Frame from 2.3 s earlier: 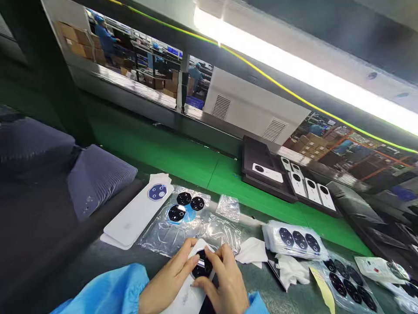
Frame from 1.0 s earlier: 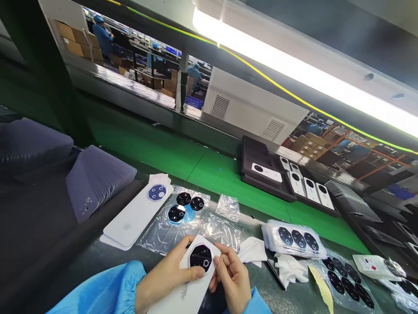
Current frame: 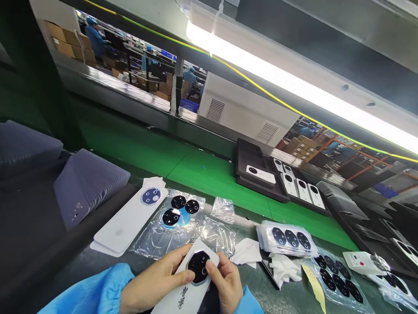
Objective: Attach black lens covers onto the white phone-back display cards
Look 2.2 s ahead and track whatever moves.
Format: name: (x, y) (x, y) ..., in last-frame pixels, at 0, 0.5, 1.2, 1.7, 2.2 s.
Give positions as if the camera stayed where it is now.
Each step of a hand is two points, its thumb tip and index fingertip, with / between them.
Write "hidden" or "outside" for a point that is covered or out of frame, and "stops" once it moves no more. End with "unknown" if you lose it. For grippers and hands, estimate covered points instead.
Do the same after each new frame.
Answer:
white phone-back card with black lens cover: (189, 283) (190, 287) (182, 292) (187, 286) (190, 293)
left hand: (202, 272)/(207, 256) (204, 257)/(202, 266) (202, 251)/(188, 262) (202, 271)/(198, 243) (191, 288)/(199, 239)
right hand: (208, 260)/(208, 271) (208, 254)/(209, 272) (212, 255)/(206, 277) (211, 255)/(207, 272) (207, 259)/(200, 263)

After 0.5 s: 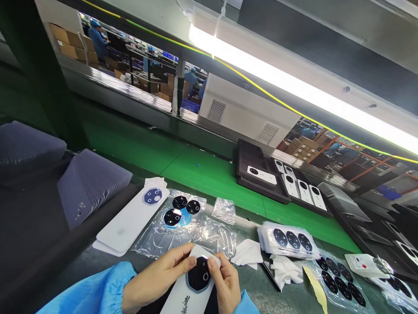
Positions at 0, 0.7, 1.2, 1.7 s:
white phone-back card with black lens cover: (191, 288) (184, 292) (188, 286) (191, 293)
left hand: (205, 257)/(203, 267) (203, 251)/(189, 263) (203, 272)/(199, 243) (192, 289)/(200, 240)
right hand: (210, 255)/(210, 273) (214, 256)/(207, 278) (212, 256)/(208, 273) (208, 260)/(201, 264)

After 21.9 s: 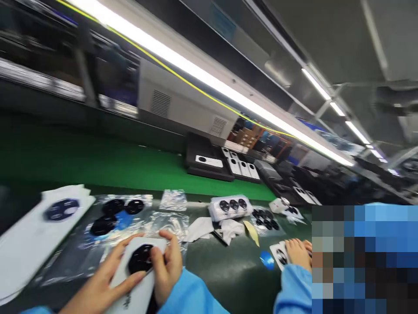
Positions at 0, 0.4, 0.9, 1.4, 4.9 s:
white phone-back card with black lens cover: (134, 279) (130, 281) (119, 290) (119, 292) (118, 295)
left hand: (152, 260)/(146, 235) (129, 246)/(142, 243) (134, 244)/(139, 252) (136, 246)/(137, 259) (136, 253)/(138, 256)
right hand: (152, 248)/(153, 234) (153, 242)/(155, 232) (178, 225)/(168, 226) (179, 224)/(169, 225) unknown

